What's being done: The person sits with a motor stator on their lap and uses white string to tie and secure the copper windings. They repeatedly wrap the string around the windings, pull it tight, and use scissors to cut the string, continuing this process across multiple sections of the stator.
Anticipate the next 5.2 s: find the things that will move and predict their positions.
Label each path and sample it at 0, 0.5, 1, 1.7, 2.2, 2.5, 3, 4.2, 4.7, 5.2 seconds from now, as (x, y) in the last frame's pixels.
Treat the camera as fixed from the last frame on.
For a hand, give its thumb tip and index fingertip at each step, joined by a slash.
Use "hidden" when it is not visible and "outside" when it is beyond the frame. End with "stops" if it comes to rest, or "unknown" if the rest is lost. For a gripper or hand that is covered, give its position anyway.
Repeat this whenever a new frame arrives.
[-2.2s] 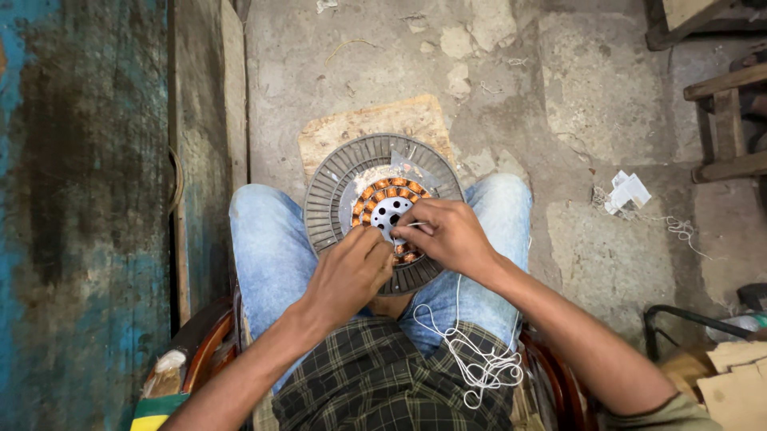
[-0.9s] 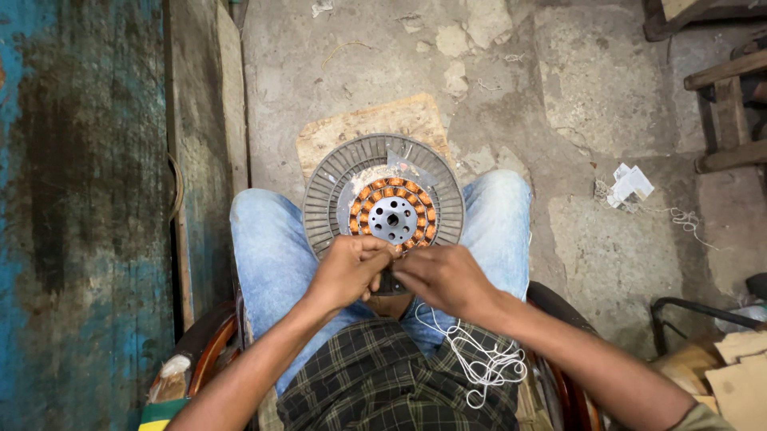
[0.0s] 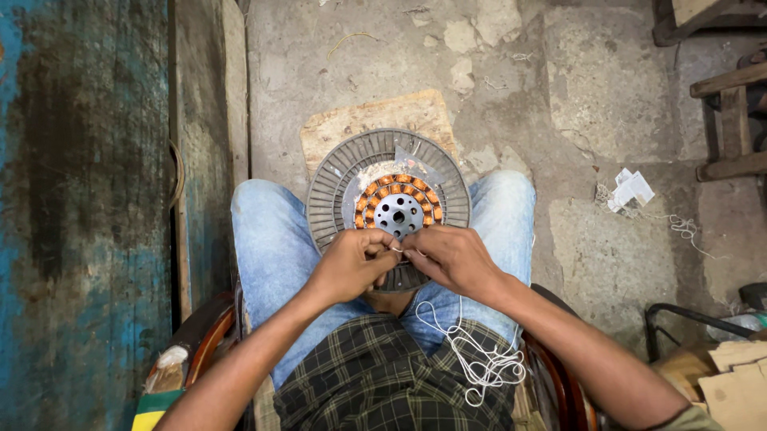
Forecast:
white string: (478, 356) (480, 354) (480, 353) (479, 354) (477, 353) (476, 354) (475, 355) (462, 352) (477, 357) (480, 361)
large metal scissors: hidden hidden hidden hidden hidden hidden hidden (89, 101) (483, 269) (461, 272)
left hand: (397, 258)/(400, 257) (397, 253)/(401, 254) (397, 256)/(392, 249) (392, 250)/(395, 241) (387, 249)/(381, 246) (386, 260)/(378, 256) (383, 262)/(376, 256) (379, 266)/(373, 255) (381, 256)/(374, 249) (386, 257)/(382, 251)
right hand: (410, 256)/(406, 244) (412, 258)/(410, 247) (406, 256)/(410, 245) (402, 250)/(406, 243) (404, 242)/(406, 236) (413, 236)/(414, 229) (415, 257)/(416, 248) (149, 159)/(158, 118) (500, 312)/(514, 259) (485, 310)/(494, 260)

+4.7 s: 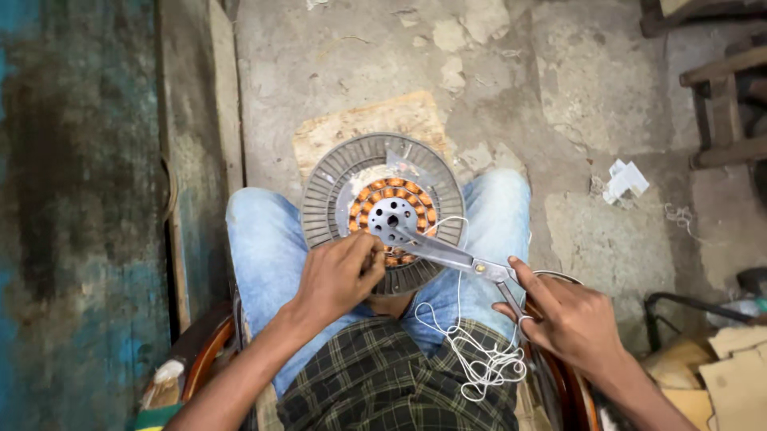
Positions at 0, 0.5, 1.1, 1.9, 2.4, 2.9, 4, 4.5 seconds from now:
white string: (478, 354) (481, 358) (481, 358) (481, 359) (480, 360) (457, 352) stops
large metal scissors: (482, 268) (460, 271) (443, 267) (440, 267) (439, 266) (449, 217) outside hidden
left hand: (381, 258)/(374, 252) (386, 260)/(381, 254) (390, 256)/(385, 251) (386, 258)/(381, 252) (385, 258)/(380, 251) (244, 185)/(241, 179) (379, 259)/(381, 232) (376, 276)/(376, 238)
right hand: (500, 309)/(511, 257) (485, 308)/(492, 258) (463, 310)/(472, 251) (457, 306)/(468, 250) (456, 309)/(466, 251) (448, 275)/(464, 211) outside (393, 254)/(389, 227)

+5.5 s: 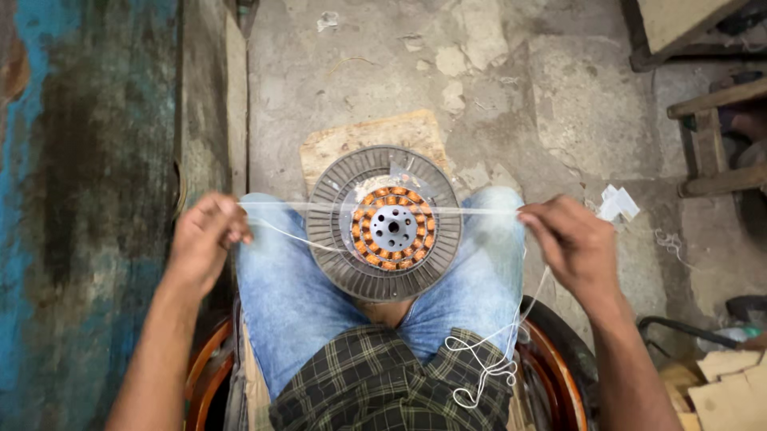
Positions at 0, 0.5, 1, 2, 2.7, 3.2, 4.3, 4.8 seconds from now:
white string: (461, 212) (475, 205) (412, 291) (405, 194) (358, 183) (332, 228) (349, 234) (349, 191)
left hand: (241, 208)/(242, 217) (286, 246)/(292, 241) (321, 270)/(330, 262) (210, 187)/(227, 189) (164, 184)/(167, 174) (305, 257)/(331, 245) (370, 293)/(377, 285) (351, 272)/(330, 223)
right hand: (525, 219)/(523, 212) (586, 185)/(590, 185) (416, 299)/(409, 293) (505, 203)/(499, 201) (522, 191)/(524, 183) (449, 249)/(447, 243) (404, 294)/(405, 286) (409, 283)/(409, 274)

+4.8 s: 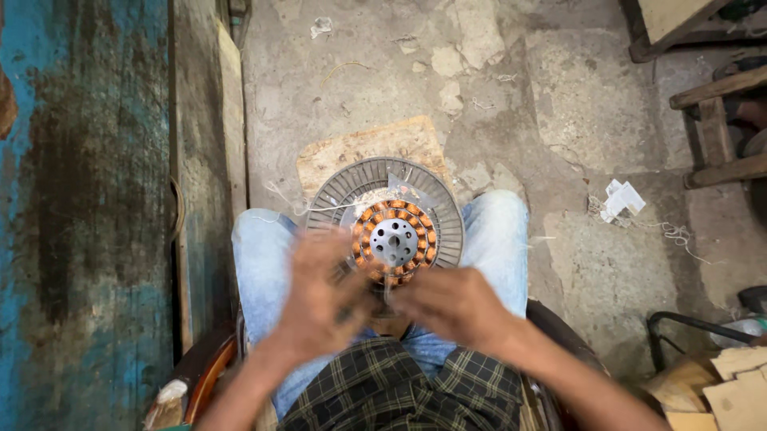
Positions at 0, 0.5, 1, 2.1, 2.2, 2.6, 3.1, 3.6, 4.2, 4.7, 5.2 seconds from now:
white string: (348, 206) (329, 205) (359, 252) (404, 288) (401, 295) (436, 324) (455, 317) (457, 314) (461, 320) (461, 317) (389, 281)
left hand: (352, 291)/(329, 242) (258, 231)/(235, 204) (355, 295)/(363, 285) (388, 317)/(392, 292) (388, 319)/(393, 293) (397, 303)/(405, 313) (408, 321)/(411, 315) (407, 331)/(408, 320) (380, 286)/(380, 270) (390, 290)/(387, 270) (398, 307)/(397, 294)
right hand: (413, 300)/(412, 291) (463, 246)/(461, 241) (442, 275)/(439, 270) (417, 309)/(414, 300) (415, 314)/(412, 304) (424, 293)/(421, 285) (430, 246)/(430, 246) (418, 242)/(421, 242) (407, 237)/(410, 231) (407, 241)/(405, 234) (381, 332)/(385, 320)

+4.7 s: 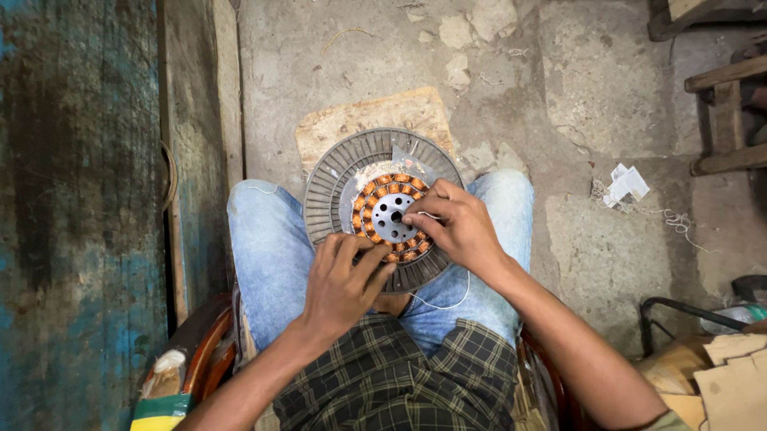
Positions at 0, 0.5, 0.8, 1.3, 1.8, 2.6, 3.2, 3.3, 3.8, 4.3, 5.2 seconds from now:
white string: (463, 297) (391, 259) (357, 276) (378, 253) (428, 255) (438, 237) (415, 292) (435, 284) (417, 251) (454, 253) (492, 224)
left hand: (391, 268)/(388, 248) (398, 286)/(398, 272) (383, 283)/(393, 281) (365, 280)/(387, 275) (396, 299)/(414, 297) (392, 285)/(396, 288) (384, 276)/(391, 277) (383, 274)/(389, 275) (382, 279)/(387, 276) (386, 277)/(386, 274) (385, 277)/(386, 269)
right hand: (410, 219)/(409, 211) (382, 309)/(386, 297) (389, 362)/(399, 337) (439, 270)/(431, 263) (561, 216)/(550, 217) (532, 217)/(539, 186) (492, 358)/(485, 375) (628, 323)/(582, 359) (440, 268)/(451, 241) (553, 254)/(542, 254) (635, 187)/(645, 164)

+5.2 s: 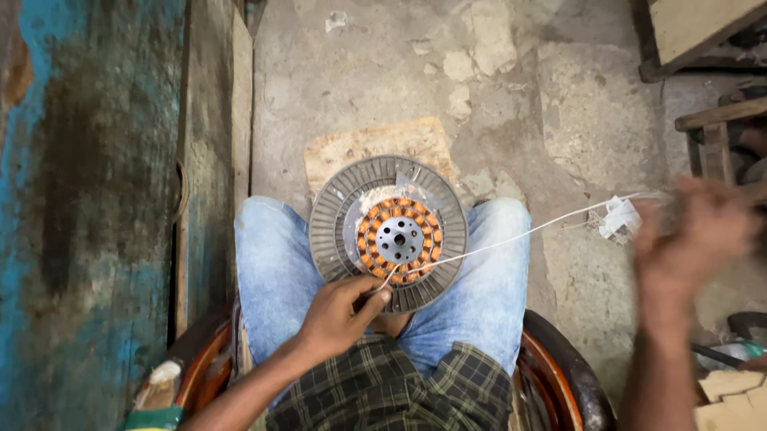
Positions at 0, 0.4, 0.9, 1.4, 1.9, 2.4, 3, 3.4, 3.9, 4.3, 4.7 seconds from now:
white string: (491, 245) (428, 278) (427, 267) (487, 255) (480, 241) (424, 271) (416, 279) (503, 243) (421, 282) (484, 255) (420, 282)
left hand: (387, 295)/(387, 288) (385, 296)/(386, 287) (388, 301)/(389, 293) (387, 300)/(388, 292) (384, 298)/(387, 289) (383, 297)/(385, 289) (382, 296)/(382, 286) (370, 285)/(366, 278) (378, 294)/(374, 284) (378, 291)/(377, 284) (381, 297)/(383, 284)
right hand: (629, 213)/(638, 192) (466, 284)/(466, 276) (447, 282)/(460, 259) (566, 217)/(592, 193) (565, 211)/(569, 220) (445, 275)/(451, 267) (430, 296)/(440, 285) (640, 215)/(655, 218) (446, 294)/(452, 289) (624, 221)/(638, 207) (434, 304)/(431, 293)

